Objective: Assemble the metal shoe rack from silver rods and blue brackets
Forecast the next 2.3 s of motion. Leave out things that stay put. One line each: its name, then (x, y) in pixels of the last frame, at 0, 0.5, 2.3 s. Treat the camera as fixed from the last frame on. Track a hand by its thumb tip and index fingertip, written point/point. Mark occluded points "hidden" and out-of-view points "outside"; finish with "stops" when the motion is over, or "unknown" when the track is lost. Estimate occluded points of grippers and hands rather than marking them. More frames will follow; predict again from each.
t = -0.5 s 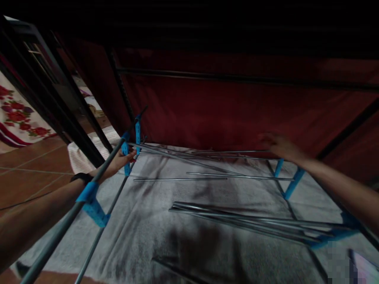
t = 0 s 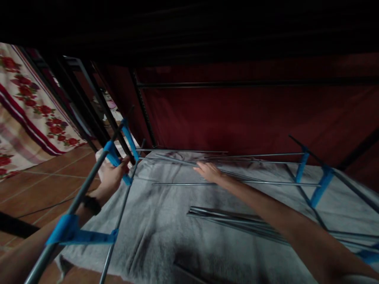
rack side frame with blue brackets: (110, 193) (114, 195) (121, 193)
bunch of silver metal rods: (210, 170) (216, 177) (220, 186)
left hand: (134, 160)/(129, 168) (135, 169)/(131, 175) (130, 153)/(131, 162)
right hand: (195, 170)/(197, 169) (211, 178)/(210, 177) (186, 199)/(183, 197)

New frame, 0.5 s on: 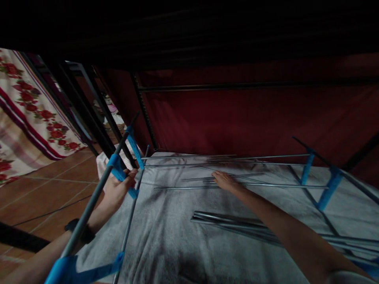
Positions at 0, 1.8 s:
rack side frame with blue brackets: (115, 201) (123, 198)
bunch of silver metal rods: (219, 180) (224, 189)
left hand: (137, 173)/(133, 180) (132, 157)/(133, 165)
right hand: (214, 181)/(213, 179) (190, 203)/(186, 201)

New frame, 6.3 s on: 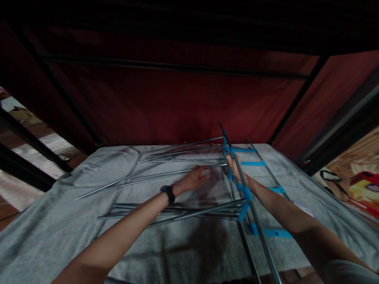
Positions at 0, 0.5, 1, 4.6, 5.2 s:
rack side frame with blue brackets: (238, 189) hidden hidden (259, 208) (259, 207)
bunch of silver metal rods: (172, 177) (172, 177) (170, 182) hidden (167, 208)
left hand: (211, 179)/(212, 172) (205, 171)/(205, 174) (220, 195)/(222, 197) unknown

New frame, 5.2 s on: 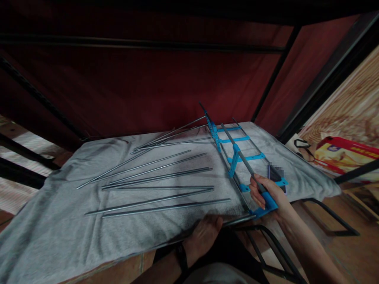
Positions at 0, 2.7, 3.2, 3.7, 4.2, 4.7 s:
rack side frame with blue brackets: (234, 166) (220, 148) (222, 149) (224, 149) (229, 148) (234, 145)
bunch of silver metal rods: (160, 177) (157, 146) (158, 146) (158, 152) (157, 155) (154, 160)
left hand: (218, 231)/(222, 225) (185, 127)/(187, 129) (190, 135)/(191, 132) (189, 146)/(189, 144) (186, 144)/(186, 142) (181, 148)/(182, 150)
right hand: (253, 176)/(254, 189) (200, 115)/(201, 116) (198, 117)/(201, 118) (205, 113)/(205, 115) (209, 112)/(210, 114) (216, 107)/(217, 110)

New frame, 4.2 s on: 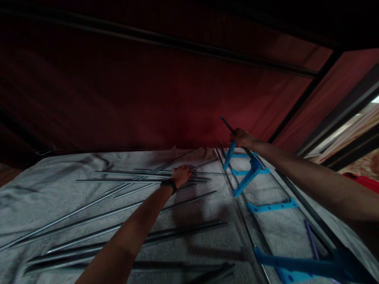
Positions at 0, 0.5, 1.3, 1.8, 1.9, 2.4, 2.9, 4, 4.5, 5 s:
rack side frame with blue brackets: (259, 196) (267, 193) (256, 205) (249, 207) (252, 209) (251, 212) (255, 215) (270, 206) (267, 205) (263, 204)
bunch of silver metal rods: (148, 193) (140, 204) (126, 283) stops
left hand: (191, 173)/(190, 170) (183, 181)/(185, 182) (287, 187)/(281, 177) (286, 182)/(277, 183) (290, 183)/(280, 183) (308, 194)/(288, 189) (325, 199)/(304, 193) unknown
right hand: (229, 136)/(229, 139) (240, 132)/(242, 136) (241, 133)/(239, 138) (318, 226)/(303, 222) (317, 235)/(312, 241) (337, 249)/(300, 226) (366, 261)/(318, 230) (304, 189)/(303, 190) unknown

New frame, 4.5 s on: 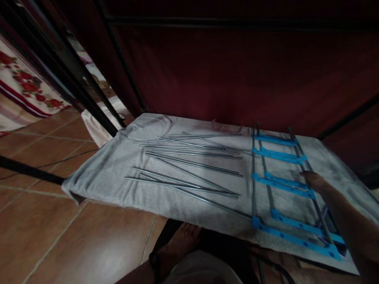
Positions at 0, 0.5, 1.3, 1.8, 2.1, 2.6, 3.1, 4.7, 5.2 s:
bunch of silver metal rods: (189, 162) (189, 162) (189, 162) (189, 162) (188, 163) (188, 162) (184, 165) (184, 164) (183, 167)
pair of silver metal rods: hidden hidden (155, 242) (181, 186) (181, 185) hidden hidden hidden hidden

